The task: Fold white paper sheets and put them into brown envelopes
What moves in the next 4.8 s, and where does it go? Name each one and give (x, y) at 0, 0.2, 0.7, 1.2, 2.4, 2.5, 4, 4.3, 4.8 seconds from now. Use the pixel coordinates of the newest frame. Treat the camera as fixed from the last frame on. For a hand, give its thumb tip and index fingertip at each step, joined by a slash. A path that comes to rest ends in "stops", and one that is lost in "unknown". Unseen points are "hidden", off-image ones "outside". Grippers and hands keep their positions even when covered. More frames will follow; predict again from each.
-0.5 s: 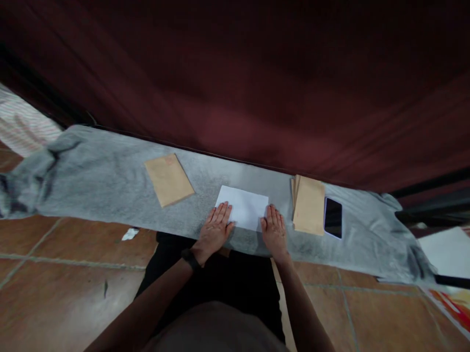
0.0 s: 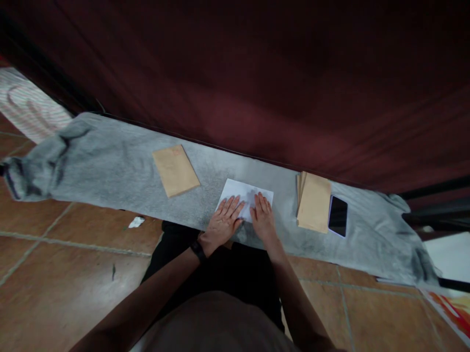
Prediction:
left hand: (241, 221)/(244, 205) (245, 227)/(248, 210) (243, 226)/(246, 212) (242, 229)/(248, 213) (231, 206)/(226, 194) (231, 206)/(226, 193) (231, 206)/(230, 192) (241, 210)/(244, 197) (238, 208)/(235, 194)
right hand: (252, 209)/(255, 196) (250, 206)/(251, 194) (260, 195)/(262, 189) (267, 196)/(267, 200) (265, 208)/(264, 211) (264, 208)/(264, 211) (243, 212)/(245, 200) (245, 212)/(246, 199) (260, 212)/(263, 199)

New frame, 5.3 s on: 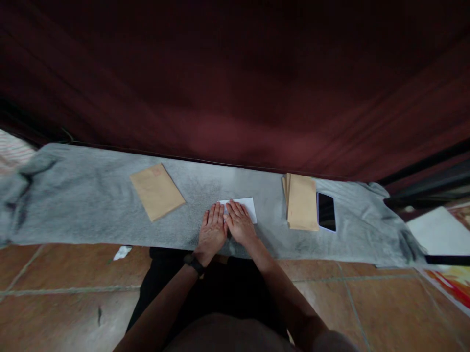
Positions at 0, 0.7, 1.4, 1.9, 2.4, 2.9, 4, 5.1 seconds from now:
left hand: (225, 221)/(223, 207) (240, 223)/(241, 208) (225, 221)/(224, 206) (225, 211)/(222, 202) (230, 211)/(226, 203) (227, 216)/(217, 201) (228, 222)/(225, 206) (249, 224)/(253, 212)
right hand: (227, 217)/(226, 205) (243, 215)/(244, 202) (249, 216)/(252, 203) (249, 216)/(252, 202) (236, 230)/(238, 210) (254, 213)/(250, 206) (246, 224)/(247, 210) (238, 243)/(238, 229)

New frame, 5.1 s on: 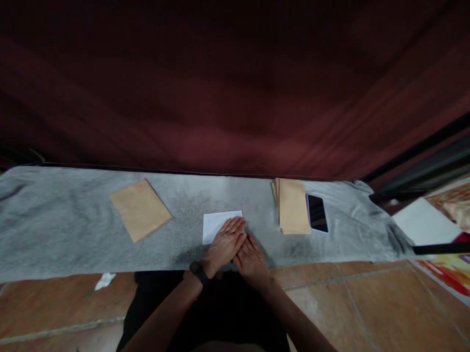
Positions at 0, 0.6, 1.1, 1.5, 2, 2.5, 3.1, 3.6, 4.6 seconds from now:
left hand: (241, 235)/(244, 221) (239, 221)/(241, 207) (226, 235)/(226, 219) (222, 237)/(217, 218) (229, 249)/(233, 236) (225, 261)/(231, 241) (216, 260)/(216, 236) (217, 251)/(215, 231) (208, 229)/(207, 219)
right hand: (231, 256)/(230, 242) (235, 256)/(234, 239) (238, 243)/(237, 229) (239, 229)/(237, 216) (224, 233)/(221, 220) (233, 231)/(232, 216) (242, 229)/(241, 215) (245, 228)/(245, 213) (232, 235)/(235, 219)

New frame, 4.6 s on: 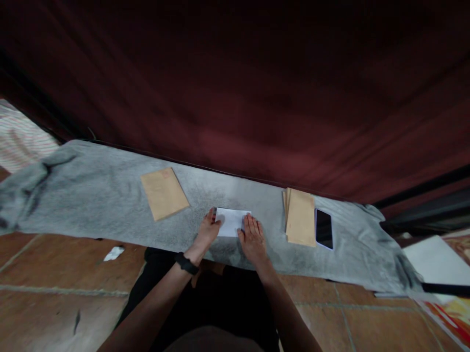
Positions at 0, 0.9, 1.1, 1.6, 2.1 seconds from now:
white paper sheet: (232, 223) (238, 214) (243, 212) (244, 221) (240, 227)
left hand: (220, 221)/(219, 213) (230, 213)/(231, 211) (232, 214)/(227, 205) (226, 225)/(229, 204) (225, 227)/(237, 216)
right hand: (240, 232)/(245, 217) (239, 231)/(237, 217) (250, 222)/(244, 216) (259, 226)/(260, 218) (254, 232)/(255, 220)

